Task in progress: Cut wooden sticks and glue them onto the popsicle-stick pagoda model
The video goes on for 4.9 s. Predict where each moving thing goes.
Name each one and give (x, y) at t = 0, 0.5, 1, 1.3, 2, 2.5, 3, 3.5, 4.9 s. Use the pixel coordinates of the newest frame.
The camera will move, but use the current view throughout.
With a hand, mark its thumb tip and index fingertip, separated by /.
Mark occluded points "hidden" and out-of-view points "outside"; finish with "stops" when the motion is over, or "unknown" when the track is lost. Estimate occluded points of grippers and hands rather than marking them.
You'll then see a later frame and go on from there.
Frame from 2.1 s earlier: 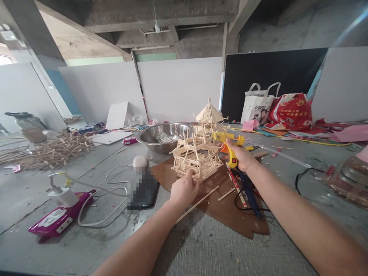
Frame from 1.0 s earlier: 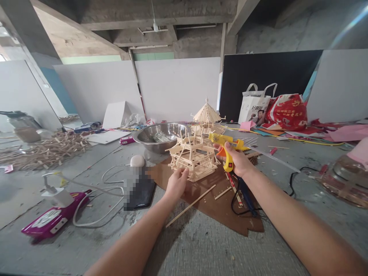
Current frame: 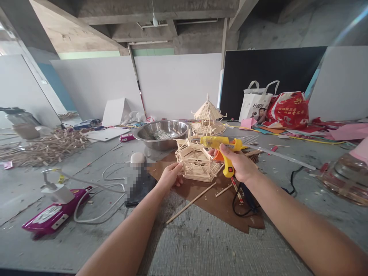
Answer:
yellow hot glue gun: (223, 147) (236, 135) (236, 135) (238, 135) (237, 135) (237, 137) (235, 139) (232, 143) (231, 143)
long wooden stick: (191, 203) (191, 203) (198, 199) (197, 196) (192, 197) stops
short wooden stick: (224, 190) (224, 190) (224, 190) (224, 190) (229, 190) (213, 172) (194, 152) stops
left hand: (184, 164)/(186, 167) (190, 173)/(186, 181) (192, 200)/(194, 203) (193, 196)/(192, 199) (223, 193)/(221, 192) unknown
right hand: (223, 146)/(216, 153) (237, 133)/(230, 141) (238, 134)/(230, 141) (240, 133)/(232, 141) (237, 135)/(231, 143) (233, 137)/(229, 145) (236, 138)/(231, 147) (232, 141)/(230, 152) (231, 142)/(229, 151)

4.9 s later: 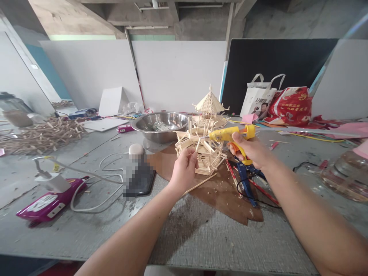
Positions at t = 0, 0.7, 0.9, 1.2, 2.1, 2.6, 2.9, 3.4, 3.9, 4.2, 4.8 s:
yellow hot glue gun: (234, 136) (233, 137) (232, 137) (232, 137) (236, 134) (222, 145) (219, 147) stops
short wooden stick: (198, 145) (197, 145) (197, 145) (197, 145) (195, 143) (189, 142) stops
left hand: (196, 154)/(196, 157) (196, 154)/(196, 157) (196, 154)/(196, 156) (196, 154)/(196, 157) (194, 153)/(194, 156) (189, 152)/(189, 151) (191, 153)/(191, 149) (190, 152)/(191, 158) stops
right hand: (234, 135)/(231, 144) (232, 135)/(231, 145) (231, 135)/(231, 145) (231, 136)/(230, 147) (235, 133)/(231, 142) (217, 153)/(220, 154) (212, 155)/(214, 152) stops

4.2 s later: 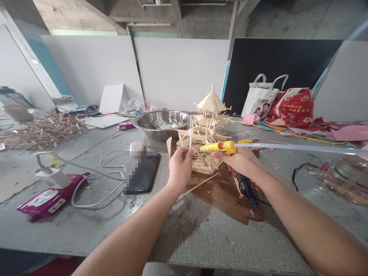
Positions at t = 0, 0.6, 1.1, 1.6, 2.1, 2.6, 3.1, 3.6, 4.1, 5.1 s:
yellow hot glue gun: (220, 147) (221, 147) (227, 142) (230, 139) (230, 139) (229, 139) (229, 139) (228, 140) (232, 137) (257, 125)
short wooden stick: (190, 140) (192, 141) (196, 143) stops
left hand: (193, 150)/(192, 155) (194, 151)/(193, 156) (197, 154)/(196, 159) (197, 155)/(195, 159) (198, 154)/(196, 158) (200, 154)/(197, 157) (200, 153)/(197, 158) (200, 154)/(197, 157) (200, 153)/(197, 157) (193, 151)/(196, 162)
right hand: (213, 154)/(215, 152) (213, 154)/(216, 151) (220, 149)/(224, 150) (222, 144)/(226, 145) (223, 144)/(232, 152) (222, 144)/(229, 150) (222, 145)/(227, 150) (221, 145)/(226, 149) (224, 142)/(233, 151) (255, 125)/(241, 132)

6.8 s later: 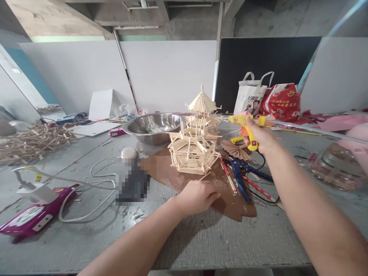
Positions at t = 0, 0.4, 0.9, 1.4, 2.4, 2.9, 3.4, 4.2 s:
yellow hot glue gun: (246, 124) (245, 144) stops
blue-handled cutters: (237, 171) (237, 171) (237, 171) (237, 171) (237, 171) (241, 180) (250, 179) (258, 176)
left hand: (218, 196)/(214, 201) (219, 198)/(215, 203) (220, 196)/(221, 199) unknown
right hand: (246, 119)/(243, 126) (243, 141)/(245, 144) (245, 145)/(252, 146) (213, 179)/(212, 180) (223, 156)/(226, 156) (237, 172)/(234, 173) (244, 171)/(239, 173) (247, 169)/(242, 170)

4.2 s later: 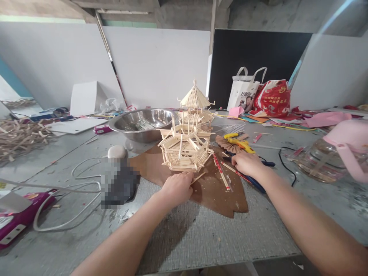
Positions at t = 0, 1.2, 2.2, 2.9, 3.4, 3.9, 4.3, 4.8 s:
long wooden stick: (195, 179) (195, 180) (203, 161) (187, 169) (186, 169) (201, 167) (216, 171) (227, 189)
blue-handled cutters: (250, 173) (246, 162) stops
left hand: (188, 187)/(191, 185) (187, 188)/(191, 184) (202, 169)/(204, 177) (189, 162)/(193, 169) (188, 162)/(192, 167) (202, 169)/(205, 177) (211, 178)/(211, 189) (209, 186)/(209, 191)
right hand: (239, 166)/(234, 167) (232, 172)/(232, 172) (229, 146)/(224, 149) (212, 163)/(212, 168) (211, 164)/(211, 168) (214, 161)/(211, 162) (218, 157)/(217, 166) (222, 151)/(225, 164)

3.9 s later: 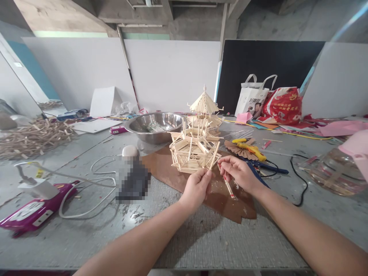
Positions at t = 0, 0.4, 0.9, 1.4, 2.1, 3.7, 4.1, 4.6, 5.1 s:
long wooden stick: (209, 169) (224, 174) (235, 192) (235, 191) (227, 176) (236, 192) (238, 206) (238, 208) (245, 197)
left hand: (211, 171)/(213, 179) (220, 181)/(219, 191) (217, 188)/(217, 194) (212, 185)/(215, 184) (213, 197)/(214, 186) (196, 189)/(195, 184) (190, 183)/(189, 181) (184, 186)/(187, 178) (178, 182)/(178, 179)
right hand: (223, 164)/(220, 165) (226, 159)/(226, 169) (230, 154)/(233, 167) (231, 153)/(229, 163) (222, 143)/(222, 151) (225, 158)/(222, 164) (222, 163)/(218, 174) (219, 167)/(215, 179) (224, 162)/(221, 174)

